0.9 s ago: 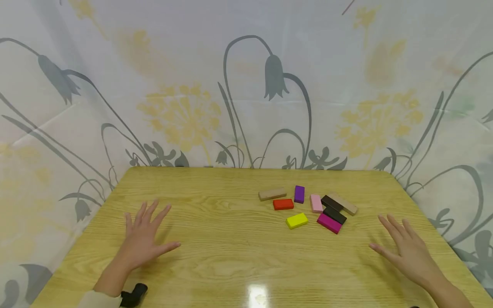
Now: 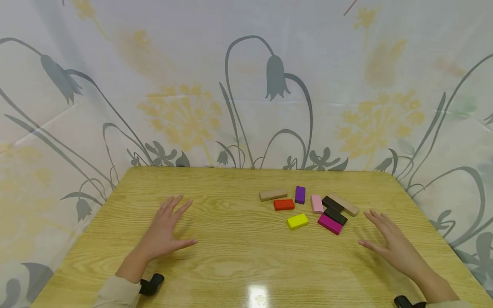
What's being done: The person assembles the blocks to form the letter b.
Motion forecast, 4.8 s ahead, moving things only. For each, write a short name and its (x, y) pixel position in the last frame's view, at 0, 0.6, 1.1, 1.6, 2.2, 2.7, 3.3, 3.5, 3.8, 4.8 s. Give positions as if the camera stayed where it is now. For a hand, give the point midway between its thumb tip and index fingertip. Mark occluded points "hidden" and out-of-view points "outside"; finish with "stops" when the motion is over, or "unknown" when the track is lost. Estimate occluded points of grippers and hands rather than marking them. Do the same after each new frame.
yellow block: (297, 222) (297, 222) (297, 222) (297, 222) (297, 222) (298, 220) (300, 227) (297, 230) (289, 232) (274, 277)
magenta block: (330, 224) (330, 224) (330, 224) (330, 224) (330, 224) (327, 228) (326, 230) (326, 230) (323, 230) (299, 233)
left hand: (198, 220) (213, 215) (235, 218) (257, 221) (282, 217) (298, 217) (302, 226) (300, 228) (291, 233) (277, 278)
right hand: (362, 224) (354, 224) (345, 224) (338, 224) (332, 224) (330, 227) (325, 228) (322, 229) (319, 229) (296, 233)

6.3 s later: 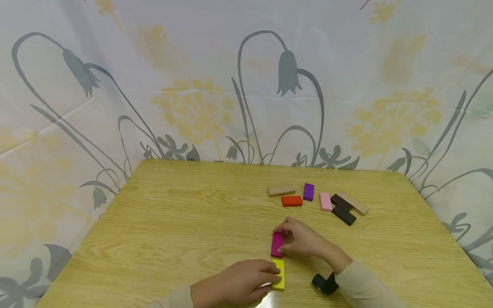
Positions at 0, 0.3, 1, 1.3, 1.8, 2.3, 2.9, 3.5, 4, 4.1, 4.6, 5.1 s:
left hand: (279, 283) (279, 283) (278, 272) stops
right hand: (277, 240) (277, 244) (280, 237) (288, 229) (307, 219) (323, 208) (324, 200) (324, 204) (323, 207) (324, 206) (353, 201) (355, 208)

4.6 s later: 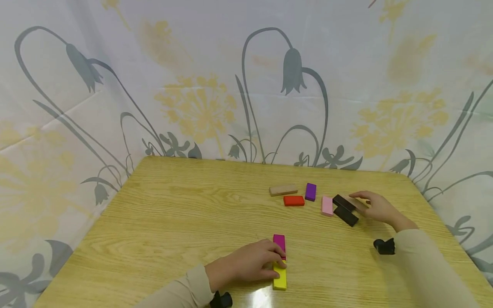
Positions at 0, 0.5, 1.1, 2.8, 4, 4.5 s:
long natural wood block: (357, 204) (354, 207) (356, 211) (296, 207) (279, 224) (277, 225)
right hand: (356, 202) (357, 209) (353, 212) (294, 209) (278, 220) (275, 222)

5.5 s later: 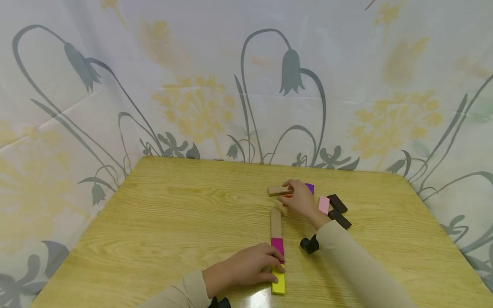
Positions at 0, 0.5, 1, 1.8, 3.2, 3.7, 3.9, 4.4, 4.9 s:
red block: (289, 197) (289, 197) (289, 197) (289, 197) (289, 197) (289, 197) (297, 201) (294, 201) (294, 210)
right hand: (281, 192) (281, 190) (277, 191) (277, 199) (281, 192) (289, 198) (290, 199) (290, 201) (291, 210)

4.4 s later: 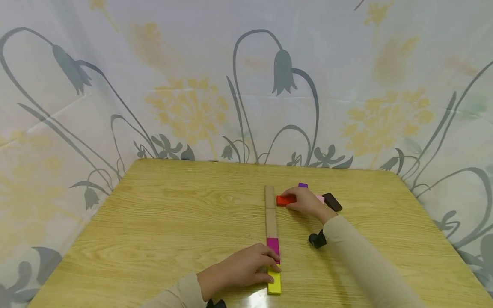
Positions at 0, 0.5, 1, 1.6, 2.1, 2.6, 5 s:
red block: (287, 200) (287, 209) (289, 226) (289, 236) stops
black block: (333, 217) (333, 217) (333, 217) (333, 217) (333, 217) (333, 217) (316, 240)
right hand: (286, 200) (286, 210) (288, 227) (288, 237) (294, 230) (319, 218) (317, 242)

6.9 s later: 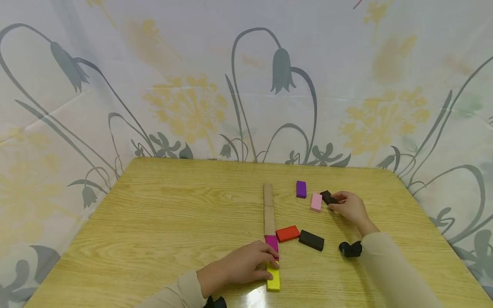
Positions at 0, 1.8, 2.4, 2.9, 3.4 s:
dark brown block: (330, 199) (338, 258) (333, 260) stops
right hand: (331, 201) (339, 259) (333, 259) (328, 217) (319, 199)

